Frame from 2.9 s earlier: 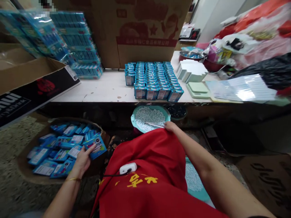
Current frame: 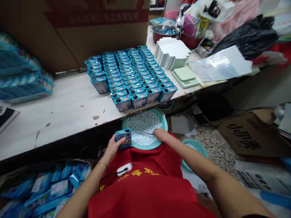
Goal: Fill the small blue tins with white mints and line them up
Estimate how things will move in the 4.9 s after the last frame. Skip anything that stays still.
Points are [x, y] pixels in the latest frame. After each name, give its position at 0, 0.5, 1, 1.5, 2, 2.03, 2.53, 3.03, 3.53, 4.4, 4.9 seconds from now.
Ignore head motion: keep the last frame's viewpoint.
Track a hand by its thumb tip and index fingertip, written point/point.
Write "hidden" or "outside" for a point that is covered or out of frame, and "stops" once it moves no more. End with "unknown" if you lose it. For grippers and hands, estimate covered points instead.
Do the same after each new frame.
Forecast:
long metal scoop: [146, 133] [143, 137] [142, 135] [140, 134] [147, 128] [147, 128] [142, 130] [140, 137] [148, 131] [149, 127] [143, 139]
small blue mint tin: [124, 138] [127, 145] [122, 145] [124, 143] [131, 132] [130, 133] [131, 134] [126, 133] [124, 133] [128, 134] [126, 133]
left hand: [126, 139]/[124, 134] [127, 141]/[126, 139] [123, 143]/[120, 139] [124, 141]/[122, 137] [134, 137]/[130, 131] [134, 137]/[131, 131] [133, 137]/[131, 131] [129, 137]/[125, 132] [127, 137]/[122, 131] [130, 138]/[126, 132] [128, 137]/[123, 131]
right hand: [155, 135]/[154, 137] [149, 145]/[148, 140] unknown

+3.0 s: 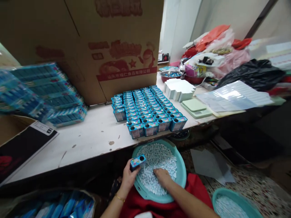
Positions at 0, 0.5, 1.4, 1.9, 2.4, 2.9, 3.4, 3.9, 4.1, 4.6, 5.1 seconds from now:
long metal scoop: [153, 171] [162, 164] [164, 160] [157, 174] [156, 170] [155, 165] [159, 163] [166, 164] [168, 165] [161, 176] [160, 177]
small blue mint tin: [138, 162] [136, 162] [140, 164] [138, 162] [140, 162] [141, 166] [144, 163] [142, 163] [143, 164] [127, 157] [118, 134]
left hand: [141, 168]/[137, 161] [139, 167]/[134, 160] [141, 169]/[138, 161] [140, 167]/[135, 160] [142, 167]/[139, 160] [144, 170]/[142, 161] [144, 169]/[141, 160] [145, 170]/[141, 161] [144, 169]/[141, 161] [130, 161]/[123, 154] [120, 142]/[108, 133]
right hand: [160, 174]/[154, 176] [175, 168]/[169, 169] [174, 160]/[169, 160] [165, 177]/[159, 176] unknown

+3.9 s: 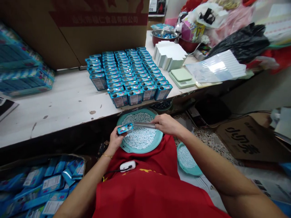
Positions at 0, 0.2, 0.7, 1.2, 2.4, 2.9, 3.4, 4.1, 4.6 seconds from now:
long metal scoop: [145, 125] [148, 127] [142, 137] [142, 137] [140, 135] [141, 133] [143, 134] [144, 134] [136, 135]
small blue mint tin: [125, 128] [126, 129] [108, 123] [95, 102] [99, 85] stops
small blue mint tin: hidden hidden hidden hidden [43, 193] [56, 182] [68, 171] [110, 146] [114, 138]
left hand: [127, 133]/[124, 127] [126, 133]/[124, 126] [111, 127]/[104, 121] [100, 110]/[83, 100] [59, 187]/[56, 184] unknown
right hand: [156, 125]/[150, 126] [157, 127]/[152, 127] [149, 138]/[146, 138] [149, 139]/[145, 140] [146, 138]/[145, 136] [148, 139]/[146, 136] [147, 136]/[144, 136] [149, 136]/[146, 137] [141, 138]/[138, 138]

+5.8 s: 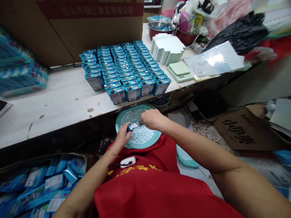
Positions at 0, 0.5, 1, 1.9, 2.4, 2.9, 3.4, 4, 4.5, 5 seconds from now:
long metal scoop: [139, 124] [141, 125] [136, 132] [137, 122] [138, 131] [140, 126] [134, 124] [138, 129] [138, 132] [136, 127]
small blue mint tin: [131, 127] [118, 127] [115, 128] [127, 126] [119, 126] [122, 126] [127, 128] [121, 129] [116, 128] [125, 127]
left hand: [131, 131]/[132, 123] [119, 130]/[116, 124] [116, 131]/[113, 124] [126, 130]/[125, 123] [120, 131]/[117, 124] [122, 130]/[120, 123] [127, 131]/[127, 123] [119, 134]/[118, 126] [118, 132]/[115, 125] [124, 132]/[124, 124]
right hand: [144, 121]/[142, 120] [149, 125]/[146, 125] [146, 134]/[141, 133] [146, 120]/[143, 120] [143, 133]/[140, 133] [148, 129]/[143, 127] [141, 123]/[139, 121] [145, 130]/[143, 130] [147, 134]/[142, 133] [145, 125]/[141, 128]

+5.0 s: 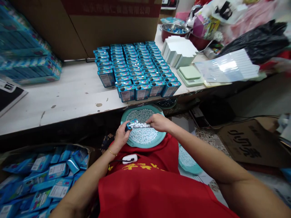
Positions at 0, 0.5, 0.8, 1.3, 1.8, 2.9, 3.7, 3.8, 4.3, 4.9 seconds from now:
long metal scoop: [142, 125] [149, 121] [153, 123] [147, 131] [146, 132] [149, 125] [142, 133] [141, 129] [144, 122] [145, 122]
small blue mint tin: [131, 125] [130, 127] [118, 120] [105, 81] stops
small blue mint tin: hidden hidden hidden hidden [49, 178] [107, 166] [111, 140] [116, 133] [131, 123] [132, 124]
left hand: [130, 129]/[130, 121] [126, 131]/[128, 122] [116, 124]/[113, 115] [103, 86]/[98, 78] [71, 177]/[64, 172] [102, 161]/[104, 152] [108, 145]/[108, 136] [115, 136]/[112, 128] [135, 127]/[133, 121] [135, 127]/[134, 121]
right hand: [151, 125]/[147, 127] [161, 122]/[154, 123] [162, 126]/[156, 127] [154, 133]/[150, 136] [152, 134]/[149, 133] [157, 127]/[152, 124] [147, 135]/[143, 134] [150, 133]/[145, 132] [156, 122]/[149, 124] [154, 120]/[150, 120]

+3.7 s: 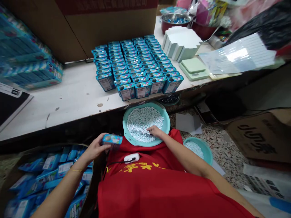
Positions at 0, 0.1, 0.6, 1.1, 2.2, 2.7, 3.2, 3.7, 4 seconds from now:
long metal scoop: [145, 131] [143, 128] [145, 120] [146, 120] [143, 129] [143, 121] [148, 118] [144, 132] [147, 125]
small blue mint tin: [112, 140] [117, 132] [132, 122] [134, 123] [125, 121] [132, 123] [129, 121] stops
left hand: [110, 145]/[110, 136] [117, 136]/[113, 128] [136, 126]/[134, 120] [136, 126]/[135, 120] [126, 125]/[122, 119] [133, 126]/[133, 120] [129, 125]/[126, 120] stops
right hand: [150, 133]/[145, 132] [152, 131]/[147, 130] [157, 120]/[150, 122] [154, 118]/[151, 118] [154, 132]/[148, 131] [153, 120]/[147, 122] [156, 120]/[151, 121] [151, 134]/[146, 133] [156, 129]/[150, 128]

